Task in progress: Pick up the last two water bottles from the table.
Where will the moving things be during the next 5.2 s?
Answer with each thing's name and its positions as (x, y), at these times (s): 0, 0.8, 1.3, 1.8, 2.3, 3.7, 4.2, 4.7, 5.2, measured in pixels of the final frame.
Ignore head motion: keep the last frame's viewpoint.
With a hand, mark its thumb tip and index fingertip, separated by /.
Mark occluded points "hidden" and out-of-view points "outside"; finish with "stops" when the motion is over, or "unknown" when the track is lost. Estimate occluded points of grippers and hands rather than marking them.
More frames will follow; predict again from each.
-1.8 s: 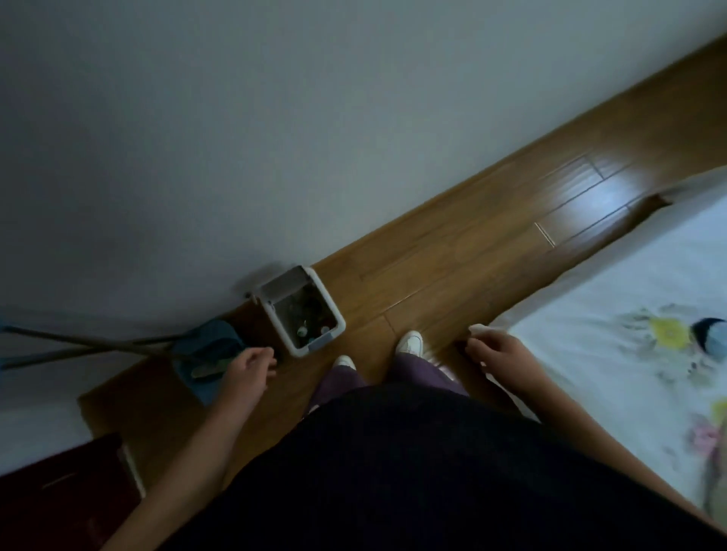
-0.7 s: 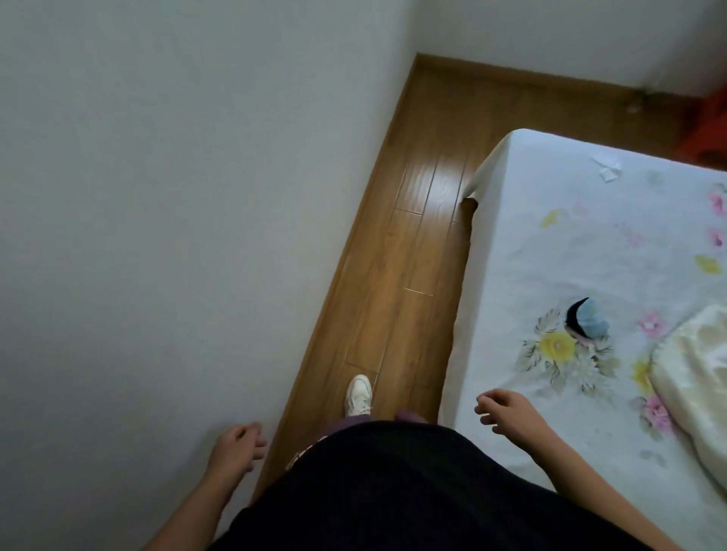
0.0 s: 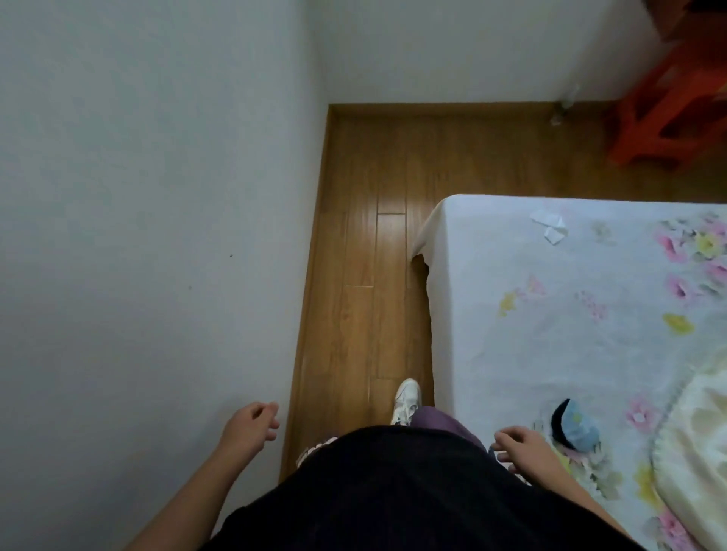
left hand: (275, 406)/(279, 421) (303, 149)/(307, 160) (339, 80)/(340, 89) (391, 30)/(388, 39) outside outside outside outside outside
right hand: (500, 443)/(495, 449) (466, 189)/(464, 193) (482, 106)/(478, 111) (518, 39)/(513, 44) (564, 91)/(556, 92) outside outside outside outside

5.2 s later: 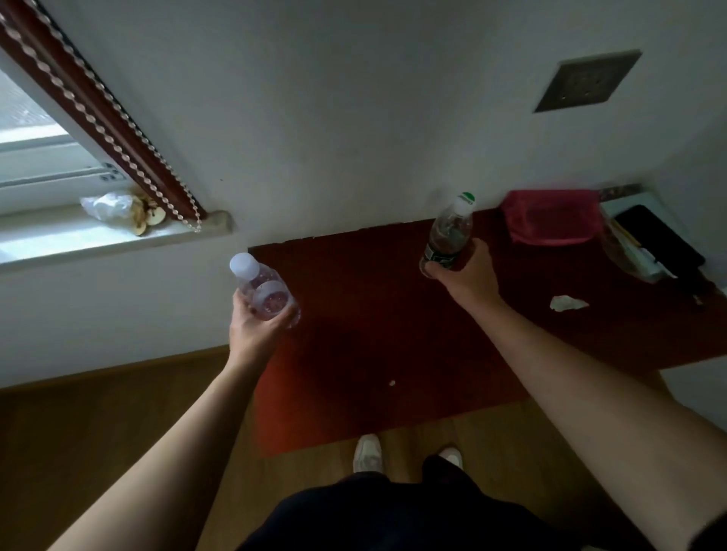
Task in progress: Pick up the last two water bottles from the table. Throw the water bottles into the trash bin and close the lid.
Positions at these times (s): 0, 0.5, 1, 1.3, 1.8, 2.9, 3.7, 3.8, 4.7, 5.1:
clear water bottle with pale cap and blue label: (266, 292) (242, 315) outside outside outside outside outside outside hidden hidden
clear water bottle with green label: (448, 236) (408, 262) (335, 415) outside (244, 545) outside outside outside outside hidden
left hand: (297, 305)/(262, 285) (273, 322)/(242, 315) outside outside outside outside outside outside unknown
right hand: (424, 266)/(467, 243) (392, 283)/(407, 256) (343, 464)/(339, 422) outside outside outside outside outside unknown

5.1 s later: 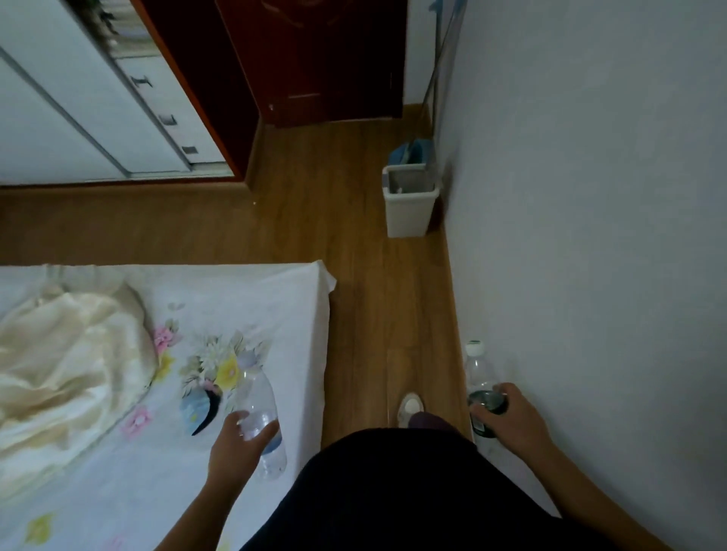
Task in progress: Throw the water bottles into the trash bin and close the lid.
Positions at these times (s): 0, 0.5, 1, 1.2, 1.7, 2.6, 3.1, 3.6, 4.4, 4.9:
clear water bottle with pale cap and blue label: (259, 412) (255, 316) (274, 176) (283, 157) (313, 68) (397, 37) (384, 110) (389, 155) (416, 184) (402, 179)
clear water bottle with green label: (484, 398) (420, 221) (421, 167) (421, 141) (411, 49) (395, 61) (381, 122) (390, 158) (397, 169) (408, 151)
left hand: (282, 420)/(252, 417) (275, 308)/(251, 321) (288, 171)/(273, 175) (295, 155)/(282, 156) (324, 62)/(313, 70) (390, 24)/(397, 30) (380, 103)/(384, 106) (383, 152)/(393, 151) (395, 181)/(403, 179) (383, 149)/(379, 151)
right hand: (470, 409)/(488, 397) (412, 236)/(424, 227) (415, 184)/(427, 180) (415, 158)/(427, 152) (406, 66)/(417, 63) (388, 72)/(401, 85) (376, 128)/(381, 138) (385, 163)/(390, 171) (392, 172)/(398, 184) (400, 155)/(408, 166)

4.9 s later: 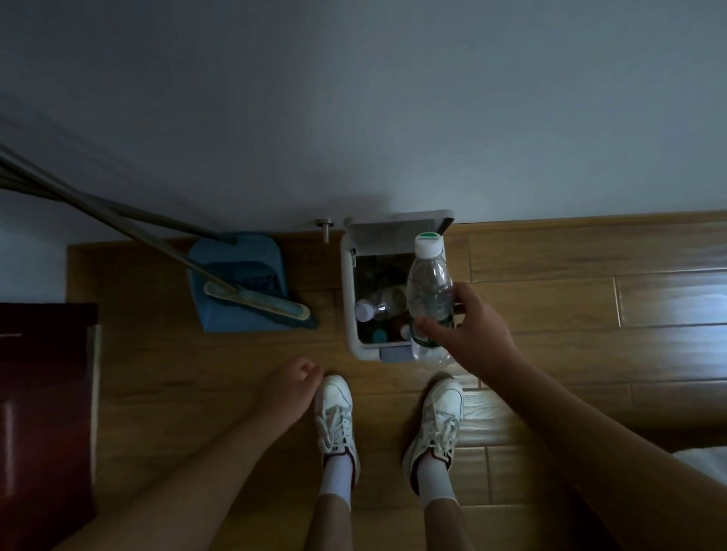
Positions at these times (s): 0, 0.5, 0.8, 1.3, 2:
clear water bottle with green label: (431, 299) (378, 271) (373, 273) (373, 273) hidden
gray trash bin lid: (395, 232) (395, 232) (395, 232) (395, 232) (394, 284)
left hand: (321, 363)/(320, 372) (289, 355)/(289, 357) (296, 359)/(294, 361) (288, 348)/(289, 351) (301, 368)/(300, 373)
right hand: (415, 321)/(435, 297) (372, 291)/(389, 254) (383, 321)/(392, 301) (419, 273)/(417, 259) (413, 327)/(410, 305)

